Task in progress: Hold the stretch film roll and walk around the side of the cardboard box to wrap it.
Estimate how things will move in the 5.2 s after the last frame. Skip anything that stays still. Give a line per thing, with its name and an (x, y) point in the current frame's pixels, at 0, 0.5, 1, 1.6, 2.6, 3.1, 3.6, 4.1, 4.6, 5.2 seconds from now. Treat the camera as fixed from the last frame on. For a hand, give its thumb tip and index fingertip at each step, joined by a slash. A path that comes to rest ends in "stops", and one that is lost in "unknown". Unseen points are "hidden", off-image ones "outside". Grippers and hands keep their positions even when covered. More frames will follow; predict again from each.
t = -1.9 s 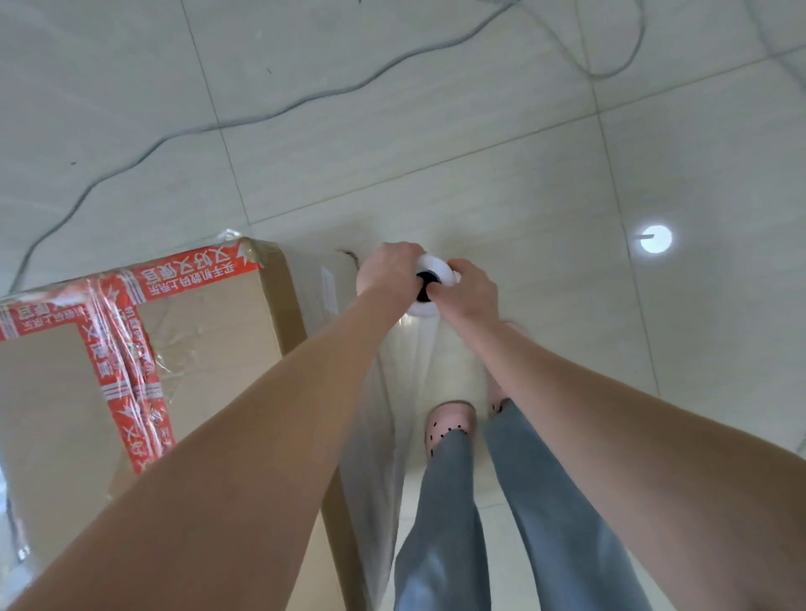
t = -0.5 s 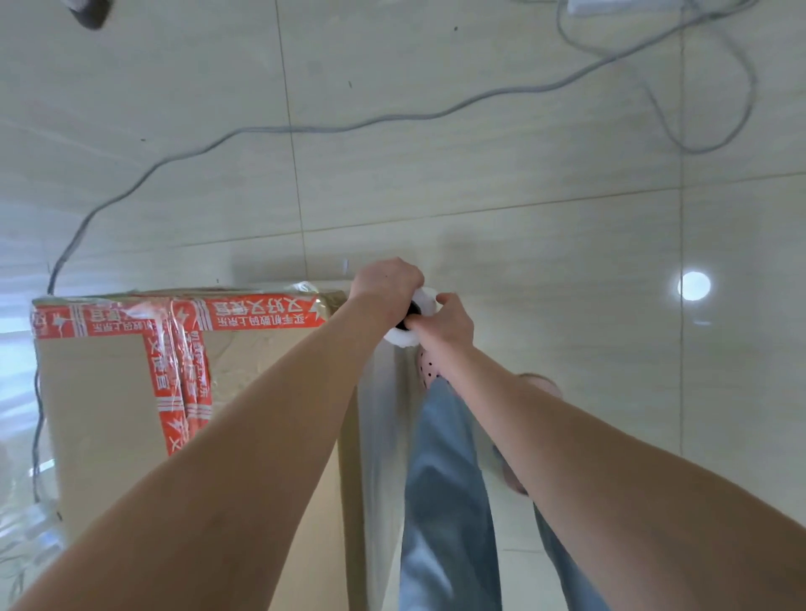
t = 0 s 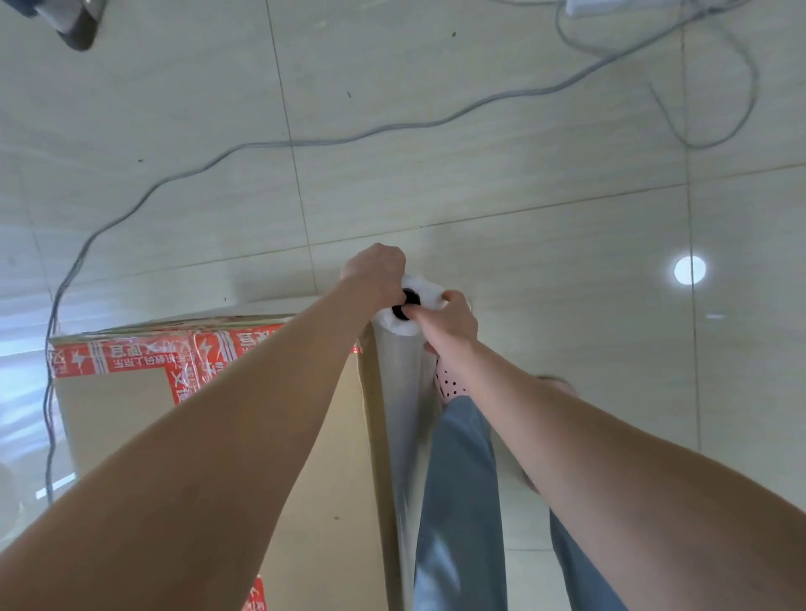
stretch film roll: (407, 305) (403, 297) (418, 291) (405, 282) (364, 236) (348, 226) (334, 203) (272, 215) (240, 227) (238, 227)
left hand: (394, 291)/(392, 288) (389, 285)/(385, 282) (407, 278)/(410, 271) (392, 268)/(409, 239) (346, 239)/(339, 237) (326, 212)/(325, 207) (310, 194)/(312, 182) (253, 216)/(250, 212) (225, 233)/(221, 228) (222, 226)/(215, 224)
right hand: (405, 306)/(439, 293) (417, 296)/(407, 285) (421, 287)/(429, 271) (395, 285)/(426, 272) (376, 220)/(380, 196) (357, 203)/(348, 192) (336, 195)/(336, 181) (274, 198)/(265, 187) (235, 214)/(234, 201) (235, 217)/(235, 201)

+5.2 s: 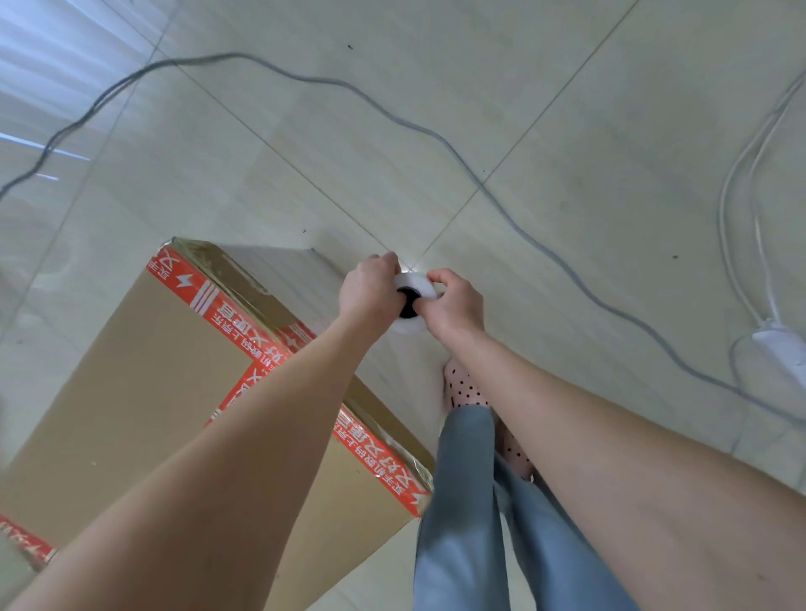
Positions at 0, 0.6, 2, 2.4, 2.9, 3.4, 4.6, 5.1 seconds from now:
stretch film roll: (408, 301) (383, 280) (331, 242) (312, 229) (290, 206) (243, 190) (204, 173) (154, 192)
left hand: (397, 287)/(391, 272) (371, 272)/(362, 255) (321, 240)/(321, 240) (295, 224)/(295, 221) (275, 202)/(277, 184) (232, 198)/(218, 202) (183, 173)/(184, 170) (145, 206)/(138, 207)
right hand: (417, 300)/(424, 273) (382, 281)/(398, 258) (337, 240)/(328, 243) (317, 215)/(309, 214) (285, 206)/(293, 192) (236, 178)/(251, 162) (205, 161)/(199, 151) (140, 183)/(154, 172)

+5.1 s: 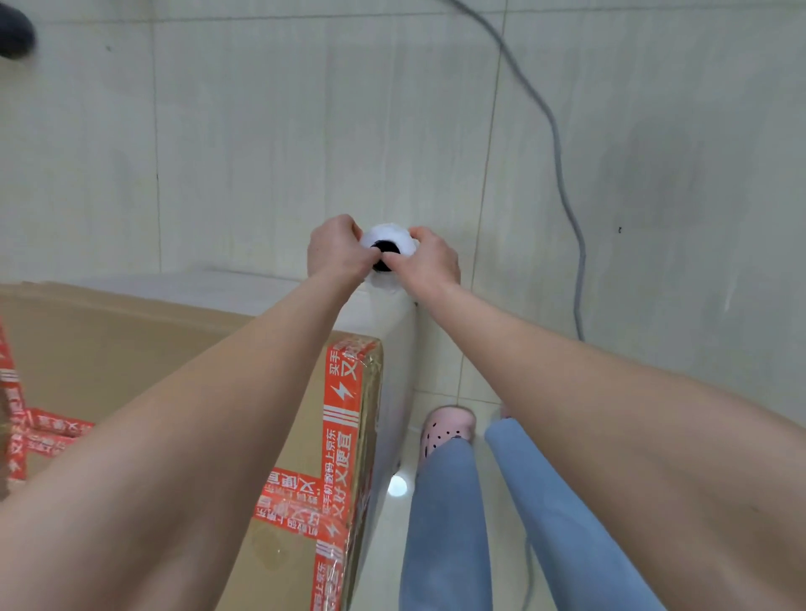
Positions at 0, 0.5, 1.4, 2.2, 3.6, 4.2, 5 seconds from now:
stretch film roll: (387, 254) (381, 261) (353, 221) (262, 227) (184, 219) (177, 214) (146, 206)
left hand: (368, 252)/(361, 244) (367, 257)/(355, 252) (332, 213)/(329, 189) (252, 230)/(242, 234) (178, 232)/(188, 238) (160, 232)/(170, 223) (139, 216)/(154, 233)
right hand: (388, 251)/(404, 234) (387, 255)/(393, 230) (358, 217)/(361, 197) (262, 213)/(273, 195) (172, 196)/(165, 187) (171, 207)/(176, 199) (138, 196)/(144, 180)

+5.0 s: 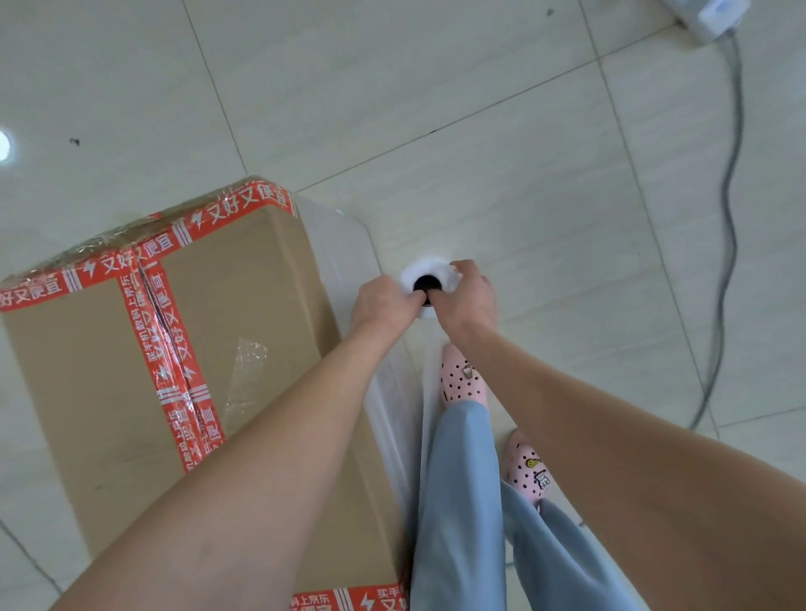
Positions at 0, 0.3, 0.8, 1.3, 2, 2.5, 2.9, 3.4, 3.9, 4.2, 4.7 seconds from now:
stretch film roll: (428, 289) (428, 283) (382, 241) (386, 238) (376, 214) (353, 175) (334, 156) (296, 138) (304, 144) (304, 142) (279, 112)
left hand: (416, 294)/(404, 302) (410, 260)/(412, 251) (364, 234)/(357, 236) (370, 222)/(384, 203) (354, 196)/(367, 186) (334, 161)/(341, 155) (316, 148)/(321, 154) (276, 137)/(277, 140) (278, 141)/(284, 145) (275, 140)/(284, 145) (266, 116)/(256, 130)
right hand: (435, 285)/(450, 263) (440, 281)/(440, 263) (398, 226)/(389, 214) (382, 241)/(399, 227) (384, 212)/(392, 195) (352, 172)/(374, 156) (342, 143)/(342, 128) (303, 127)/(306, 114) (294, 142)/(306, 130) (298, 139)/(306, 132) (270, 106)/(299, 95)

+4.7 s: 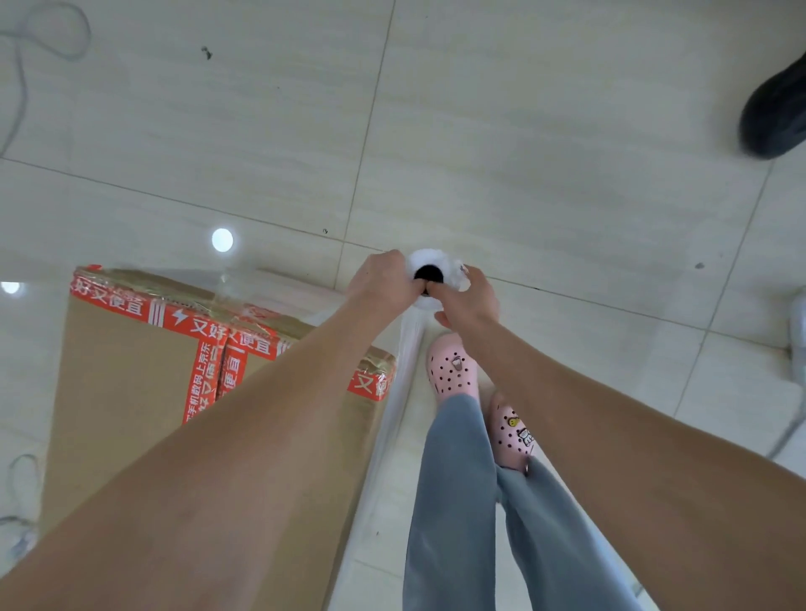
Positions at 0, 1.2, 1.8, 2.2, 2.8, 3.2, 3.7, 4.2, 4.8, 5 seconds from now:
stretch film roll: (429, 278) (387, 228) (382, 201) (335, 176) (315, 159) (260, 164) (256, 161) (194, 167) (177, 163) (148, 164)
left hand: (416, 279)/(399, 275) (369, 211)/(368, 201) (361, 181)/(372, 173) (323, 177)/(317, 183) (296, 159)/(298, 160) (243, 167)/(238, 165) (232, 154)/(242, 139) (188, 177)/(183, 185) (157, 166)/(164, 170) (138, 177)/(141, 182)
right hand: (427, 280)/(455, 264) (394, 223)/(408, 202) (389, 198)/(393, 176) (335, 147)/(352, 143) (312, 141)/(317, 128) (253, 154)/(276, 154) (252, 155)/(269, 152) (182, 147)/(194, 137) (167, 149)/(167, 141) (134, 148)/(135, 141)

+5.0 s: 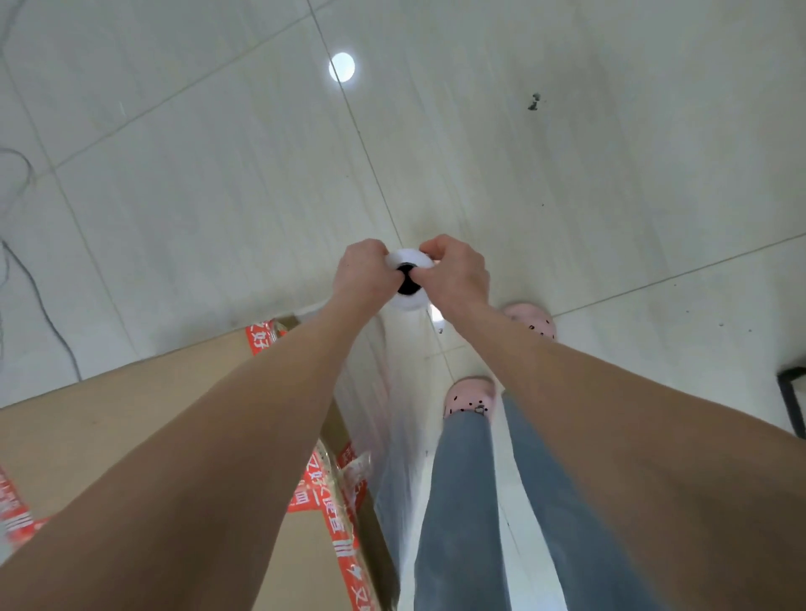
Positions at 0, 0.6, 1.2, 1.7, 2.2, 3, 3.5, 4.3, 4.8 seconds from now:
stretch film roll: (408, 278) (383, 272) (337, 258) (312, 246) (267, 230) (246, 165) (217, 122) (210, 86) (185, 35)
left hand: (389, 274)/(386, 274) (368, 260)/(368, 249) (316, 254)/(320, 246) (292, 241)/(299, 236) (255, 230)/(258, 225) (228, 165)/(226, 163) (208, 126)/(213, 155) (186, 79)/(186, 66) (166, 34)/(172, 48)
right hand: (416, 269)/(421, 248) (390, 265)/(404, 242) (340, 254)/(350, 248) (319, 236)/(328, 223) (264, 226)/(283, 216) (248, 158)/(251, 142) (209, 112)/(232, 96) (207, 79)/(217, 73) (186, 13)/(179, 4)

